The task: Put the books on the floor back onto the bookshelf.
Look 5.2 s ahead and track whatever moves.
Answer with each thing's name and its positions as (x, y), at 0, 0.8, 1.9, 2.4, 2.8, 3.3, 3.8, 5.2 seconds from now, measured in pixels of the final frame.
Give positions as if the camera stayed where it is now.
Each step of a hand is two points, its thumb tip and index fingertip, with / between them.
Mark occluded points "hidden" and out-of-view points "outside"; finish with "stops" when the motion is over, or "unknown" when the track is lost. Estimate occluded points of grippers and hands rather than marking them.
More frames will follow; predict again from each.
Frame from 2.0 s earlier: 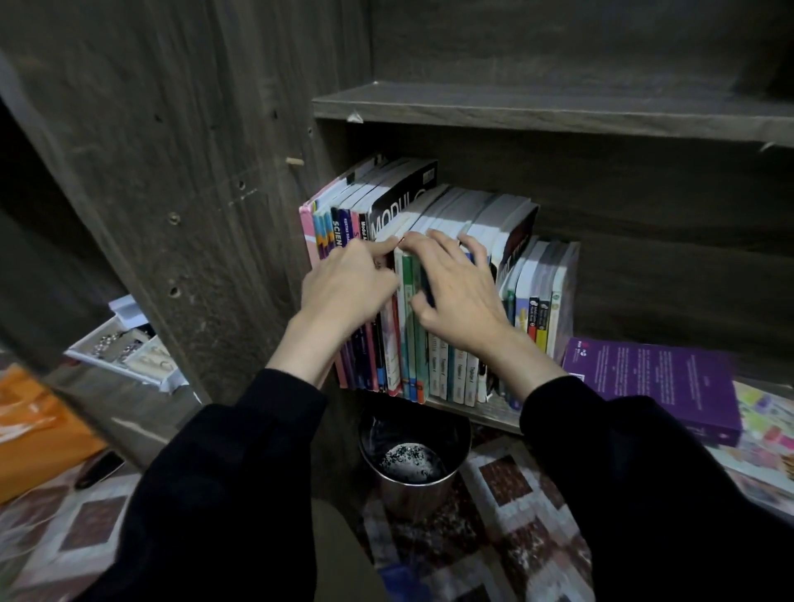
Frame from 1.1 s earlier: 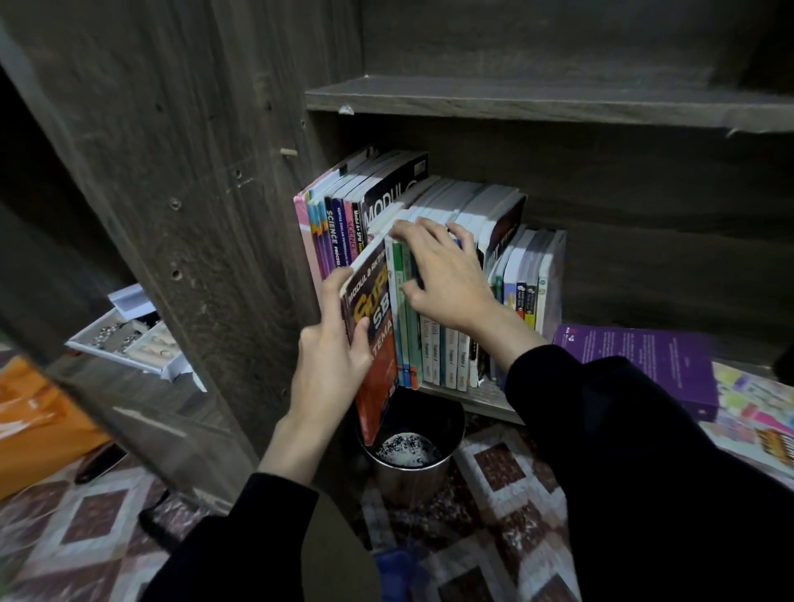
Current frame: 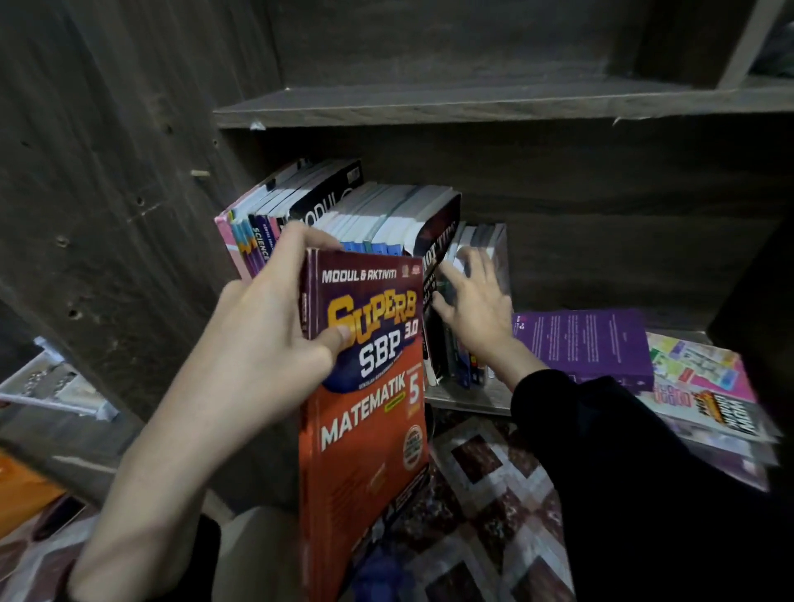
orange Superb SBP Matematik workbook: (366, 403) (431, 288) (431, 293) (430, 285) (443, 255) (435, 305) (333, 401) (429, 284)
black Hot Tips book: (435, 267) (435, 267) hidden hidden hidden hidden (434, 260) (454, 279)
left hand: (365, 324)/(350, 247) (417, 245)/(412, 200) (476, 371)/(421, 344) (436, 320)/(405, 275) (447, 268)/(431, 235) (433, 304)/(410, 250) (329, 321)/(328, 256) (419, 240)/(415, 176)
right hand: (440, 292)/(442, 266) (459, 297)/(468, 281) (445, 294)/(450, 275) (442, 295)/(447, 273) (448, 295)/(453, 274) (447, 295)/(450, 265) (429, 292)/(407, 223) (446, 287)/(460, 235)

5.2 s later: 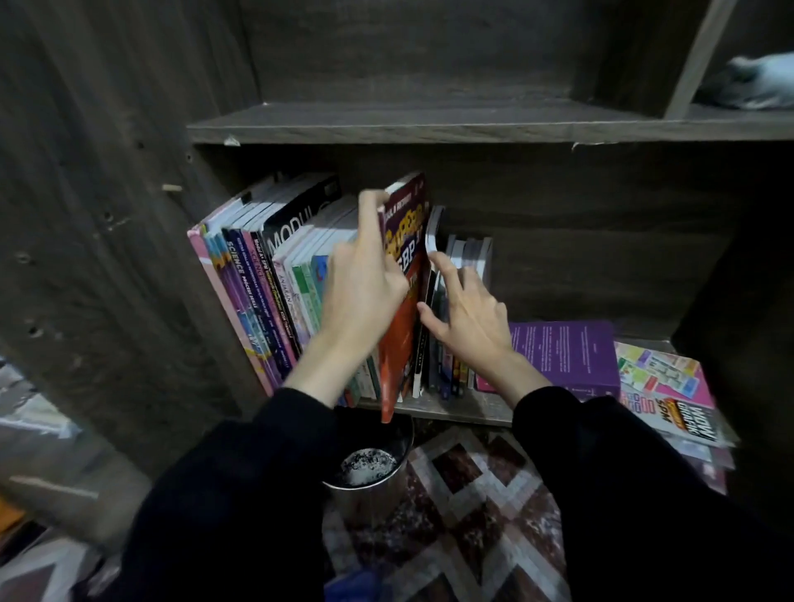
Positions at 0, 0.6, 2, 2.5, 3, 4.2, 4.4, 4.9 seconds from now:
orange Superb SBP Matematik workbook: (401, 298) (389, 317) (390, 361) stops
white and green Ace Ahead Ekonomi Malaysia book: hidden hidden hidden hidden (288, 333) (269, 307) (269, 316) (264, 377)
black Hot Tips book: (428, 292) (417, 293) (389, 249) stops
left hand: (390, 256)/(386, 194) (407, 414)/(365, 361) (325, 330)/(289, 259) (329, 336)/(257, 265) (292, 324)/(273, 263) (272, 324)/(243, 293) (261, 310)/(245, 269) (259, 340)/(235, 292)
right hand: (420, 300)/(434, 249) (407, 298)/(416, 245) (343, 291)/(345, 223) (328, 295)/(337, 221) (315, 291)/(296, 237) (304, 294)/(283, 234) stops

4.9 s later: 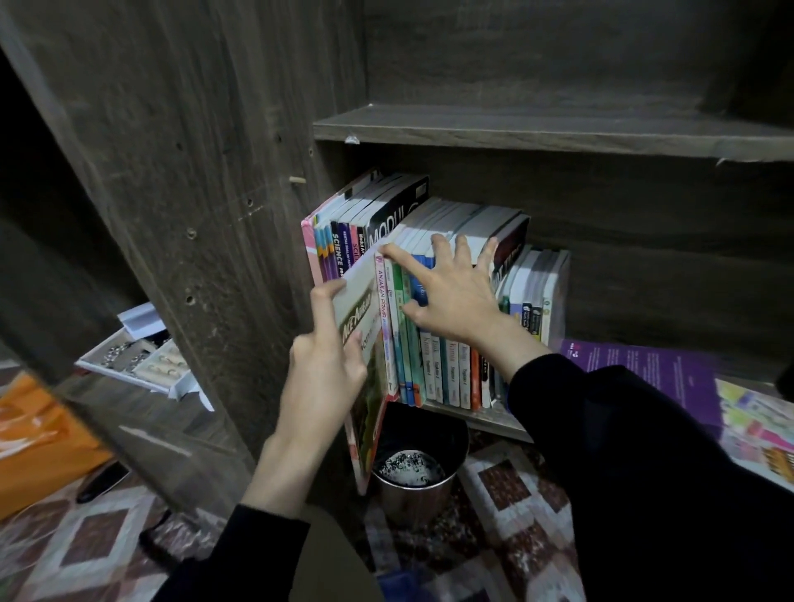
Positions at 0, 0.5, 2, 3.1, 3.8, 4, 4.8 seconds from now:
white and green Ace Ahead Ekonomi Malaysia book: (365, 366) (544, 527) (546, 321) (544, 291) (560, 269) (569, 268) (554, 387)
left hand: (362, 331)/(347, 282) (481, 398)/(495, 340) (497, 308)/(477, 262) (501, 334)/(474, 275) (505, 291)/(492, 260) (520, 303)/(507, 259) (464, 325)/(470, 268)
right hand: (400, 294)/(383, 234) (510, 297)/(509, 277) (524, 323)/(525, 298) (515, 323)/(515, 298) (515, 323)/(517, 297) (517, 320)/(518, 298) (513, 324)/(510, 278)

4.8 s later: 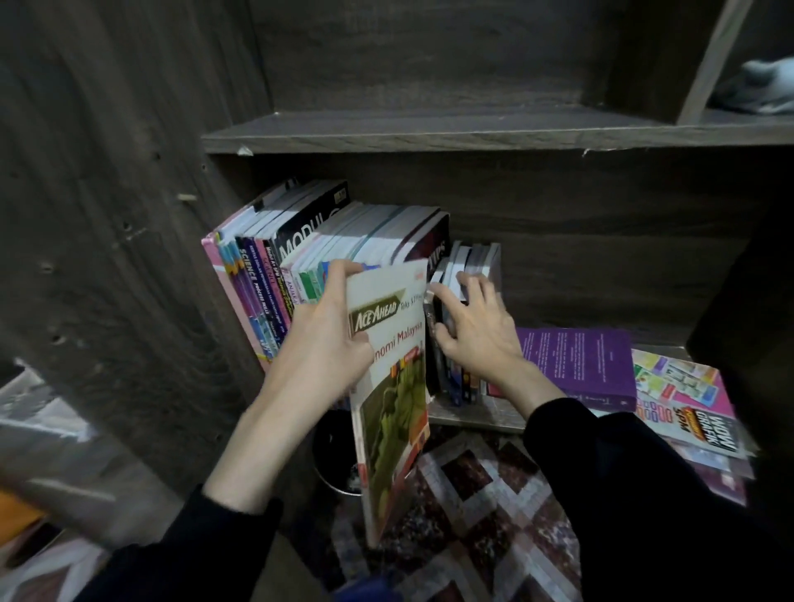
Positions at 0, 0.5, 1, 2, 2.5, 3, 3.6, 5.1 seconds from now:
white and green Ace Ahead Ekonomi Malaysia book: (391, 391) (350, 449) (356, 401) (419, 317) (411, 318) (392, 325) stops
black Hot Tips book: (433, 267) (422, 273) (432, 295) (441, 299) (439, 299) (421, 300) (414, 317) (414, 317)
left hand: (372, 329)/(370, 273) (342, 354)/(348, 293) (331, 311)/(337, 239) (415, 307)/(400, 248) (450, 386)/(401, 356) (390, 383)/(336, 349) (304, 352)/(268, 309) (331, 418)/(322, 401)
right hand: (436, 321)/(430, 275) (413, 302)/(411, 248) (421, 315)/(439, 257) (423, 317)/(443, 257) (422, 315)/(440, 255) (407, 311)/(419, 248) (294, 285)/(271, 230) (368, 371)/(355, 357)

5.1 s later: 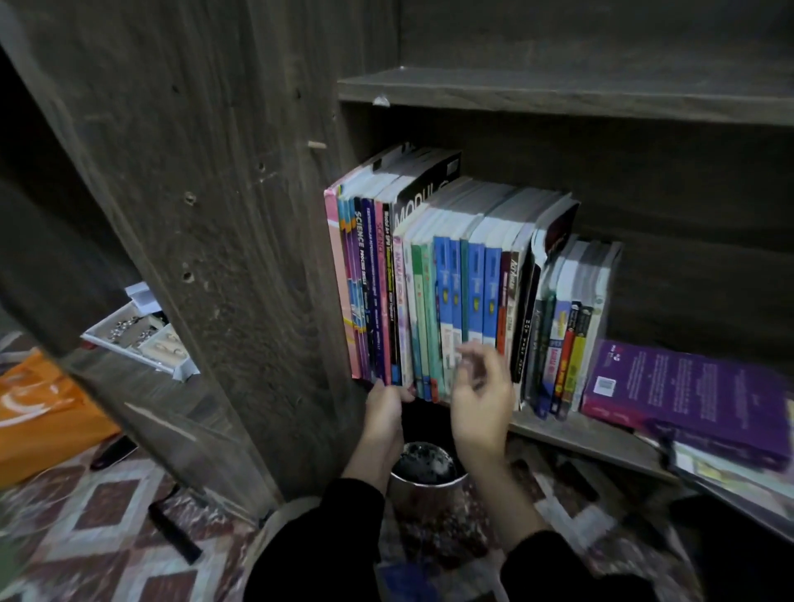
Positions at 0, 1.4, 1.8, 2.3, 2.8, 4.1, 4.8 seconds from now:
thick purple novel: (686, 400) (686, 400) (686, 400) (686, 400) (686, 400) (675, 393) (608, 340)
left hand: (409, 403)/(397, 383) (420, 384)/(424, 381) (458, 403)/(443, 361) (477, 419)/(440, 350) (496, 396)/(455, 364) (586, 410)/(579, 374) (550, 375)/(536, 334)
right hand: (463, 364)/(454, 347) (480, 390)/(488, 376) (500, 407)/(513, 391) (485, 428)/(505, 381) (558, 413)/(557, 393) (731, 396)/(772, 408) (601, 284)/(614, 268)

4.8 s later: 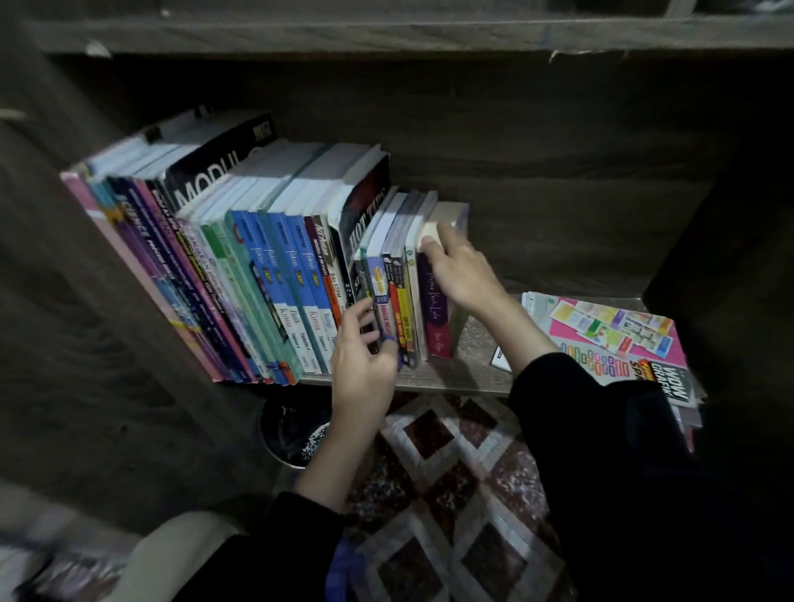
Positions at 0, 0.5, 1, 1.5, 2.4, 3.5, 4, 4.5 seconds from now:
small grey SPM Ekonomi book: (365, 285) (365, 285) (364, 286) (358, 281) (355, 291) (485, 269) (511, 264) (511, 264)
left hand: (390, 332)/(372, 294) (376, 293)/(356, 222) (355, 298)/(357, 239) (370, 310)/(347, 239) (373, 304)/(353, 257) (467, 282)/(481, 234) (506, 322)/(506, 265) (621, 449)/(628, 358)
right hand: (426, 232)/(442, 215) (389, 288)/(397, 218) (392, 295)/(377, 234) (380, 296)/(354, 226) (402, 298)/(363, 234) (446, 343)/(456, 301) (574, 321)/(586, 296) (658, 382)/(658, 396)

